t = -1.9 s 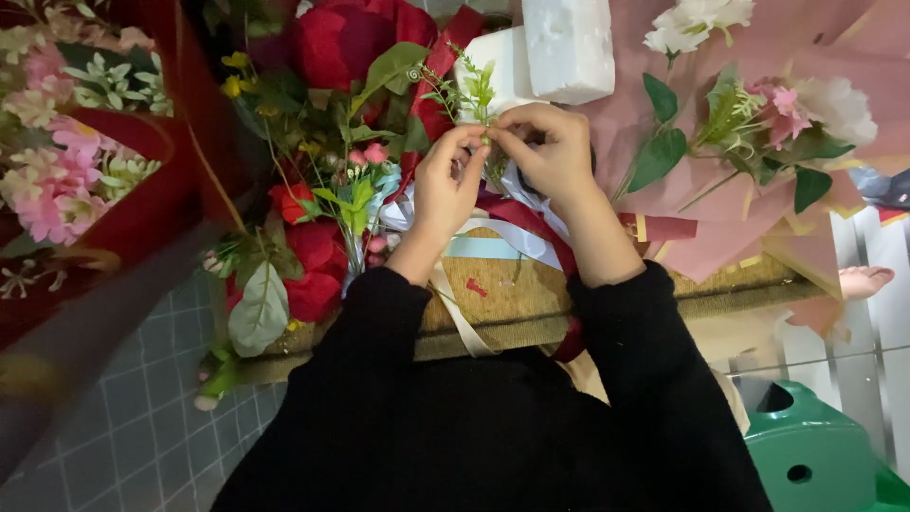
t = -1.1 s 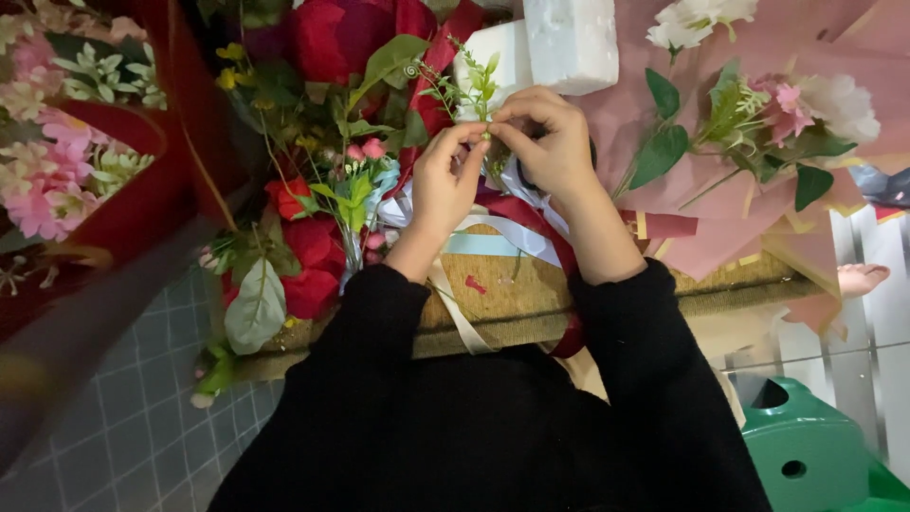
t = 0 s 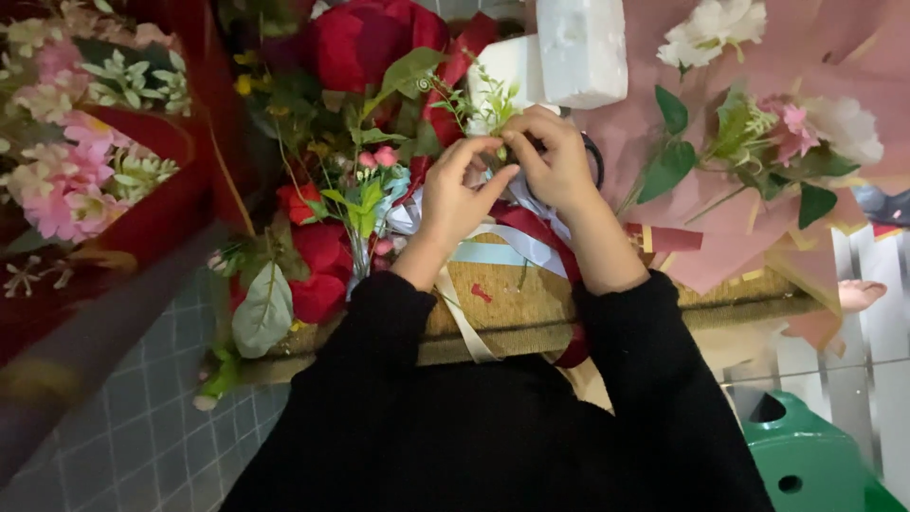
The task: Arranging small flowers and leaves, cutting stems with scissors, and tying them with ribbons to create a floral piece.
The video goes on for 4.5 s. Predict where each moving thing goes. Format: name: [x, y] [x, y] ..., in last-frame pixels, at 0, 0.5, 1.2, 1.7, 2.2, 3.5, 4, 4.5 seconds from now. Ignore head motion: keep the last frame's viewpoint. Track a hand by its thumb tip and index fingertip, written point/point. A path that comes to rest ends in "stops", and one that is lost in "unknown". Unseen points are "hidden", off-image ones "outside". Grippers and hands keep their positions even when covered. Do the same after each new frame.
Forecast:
left hand: [517, 169]/[500, 143] [492, 148]/[494, 151] [497, 159]/[494, 150] [487, 160]/[491, 146] [495, 160]/[482, 142] [498, 161]/[500, 156] [481, 168]/[456, 145] [484, 160]/[447, 130]
right hand: [504, 128]/[501, 138] [499, 135]/[501, 137] [514, 141]/[519, 145] [492, 153]/[490, 136] [503, 136]/[500, 138] [516, 133]/[508, 125] [519, 126]/[516, 132] [517, 132]/[520, 129]

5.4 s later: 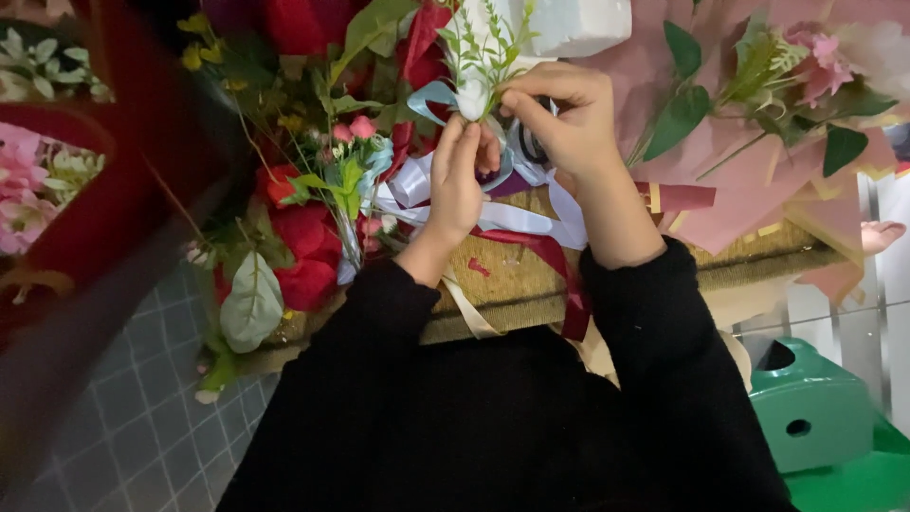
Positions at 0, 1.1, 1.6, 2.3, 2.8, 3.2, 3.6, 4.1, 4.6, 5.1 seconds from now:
small white flower sprig with green leaves: [481, 78] [463, 72] [466, 76] [479, 74] [467, 71] [469, 80] [470, 82] [478, 81] [474, 83] [470, 82]
left hand: [474, 126]/[489, 147] [466, 125]/[490, 121] [464, 122]/[486, 132] [473, 125]/[493, 142] [467, 123]/[484, 134] [471, 124]/[492, 145] stops
right hand: [503, 92]/[499, 97] [482, 110]/[486, 84] [491, 110]/[493, 100] [492, 110]/[507, 98] [490, 107]/[489, 97] [494, 96]/[490, 92] [487, 106]/[491, 100] [505, 95]/[506, 102] [482, 117]/[494, 109] [478, 120]/[487, 106]

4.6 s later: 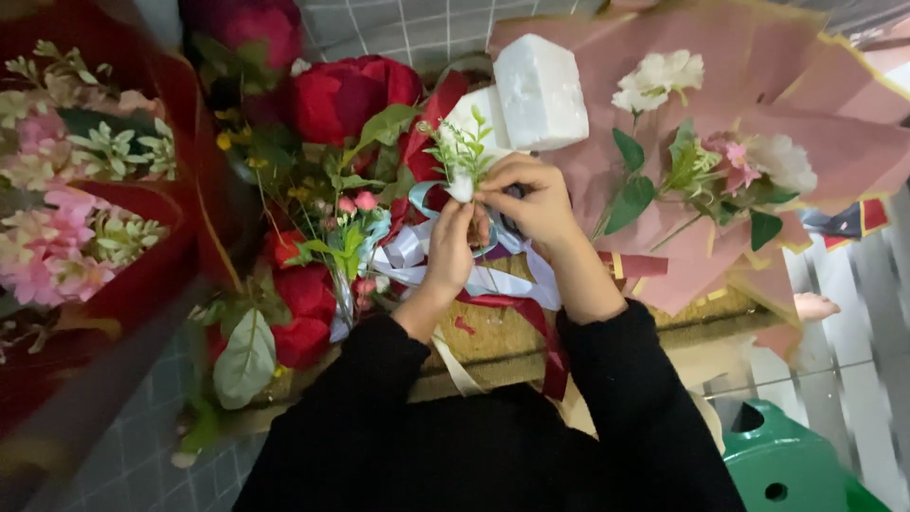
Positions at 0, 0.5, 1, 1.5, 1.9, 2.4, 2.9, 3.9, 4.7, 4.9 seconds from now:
left hand: [466, 204]/[480, 217] [465, 200]/[480, 214] [468, 198]/[481, 209] [471, 200]/[486, 211] [472, 201]/[488, 213] [481, 201]/[490, 199] [477, 200]/[490, 199] [456, 192]/[472, 196] [464, 201]/[479, 204] [457, 197]/[473, 199]
right hand: [471, 193]/[481, 187] [467, 196]/[475, 184] [492, 169]/[490, 177] [493, 172]/[495, 176] [489, 179]/[494, 177] [481, 186]/[491, 176] [489, 174]/[488, 167] [493, 173]/[488, 170] [487, 184]/[487, 176] [493, 177]/[484, 173]

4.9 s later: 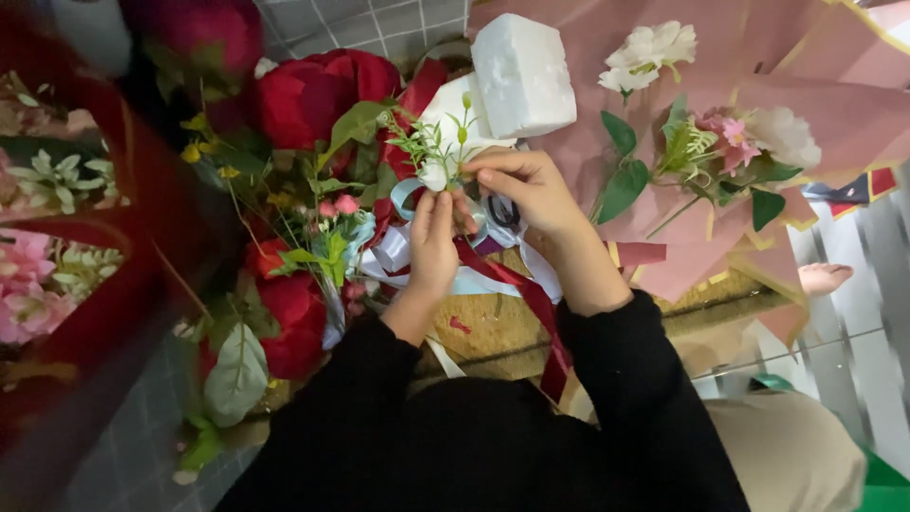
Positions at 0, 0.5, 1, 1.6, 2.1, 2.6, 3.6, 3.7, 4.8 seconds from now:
small white flower sprig with green leaves: [439, 156] [442, 155] [447, 158] [446, 163] [447, 171] [441, 165] [446, 163] [442, 166] [474, 163]
left hand: [443, 195]/[460, 195] [445, 196]/[459, 189] [444, 200]/[459, 193] [449, 202]/[471, 200] [459, 203]/[470, 203] [451, 194]/[462, 197] [448, 191]/[461, 193] [436, 187]/[450, 186] [469, 192]/[470, 172]
right hand: [477, 173]/[466, 170] [482, 171]/[472, 171] [476, 192]/[480, 179] [474, 177]/[471, 173] [466, 195]/[475, 184] [475, 189]/[476, 168] [482, 170]/[474, 175] [480, 182]/[474, 184] [479, 201]/[483, 188]

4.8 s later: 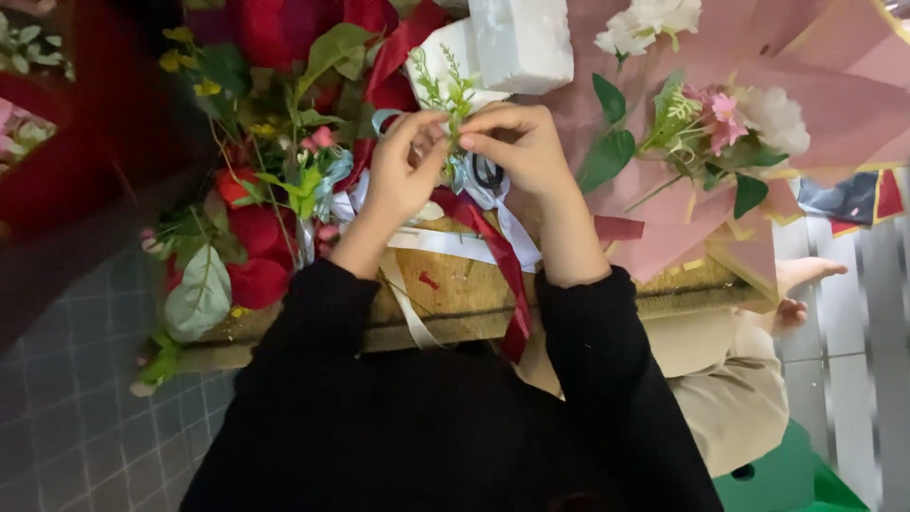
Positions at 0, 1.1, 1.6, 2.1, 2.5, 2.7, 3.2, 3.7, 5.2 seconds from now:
small white flower sprig with green leaves: [452, 108] [438, 107] [431, 110] [425, 123] stops
left hand: [447, 141]/[449, 119] [430, 147]/[444, 122] [438, 152]/[435, 130] [434, 151]/[437, 147] [419, 152]/[431, 146] [421, 152]/[431, 147] [427, 158]/[436, 153] [424, 155]/[428, 139] [420, 154]/[430, 141]
right hand: [451, 146]/[458, 134] [456, 129]/[450, 119] [434, 135]/[431, 125] [433, 139]/[428, 140] [428, 149]/[430, 143] [429, 146]/[429, 141] [434, 145]/[435, 145] [425, 148]/[424, 140] [426, 143]/[431, 145]

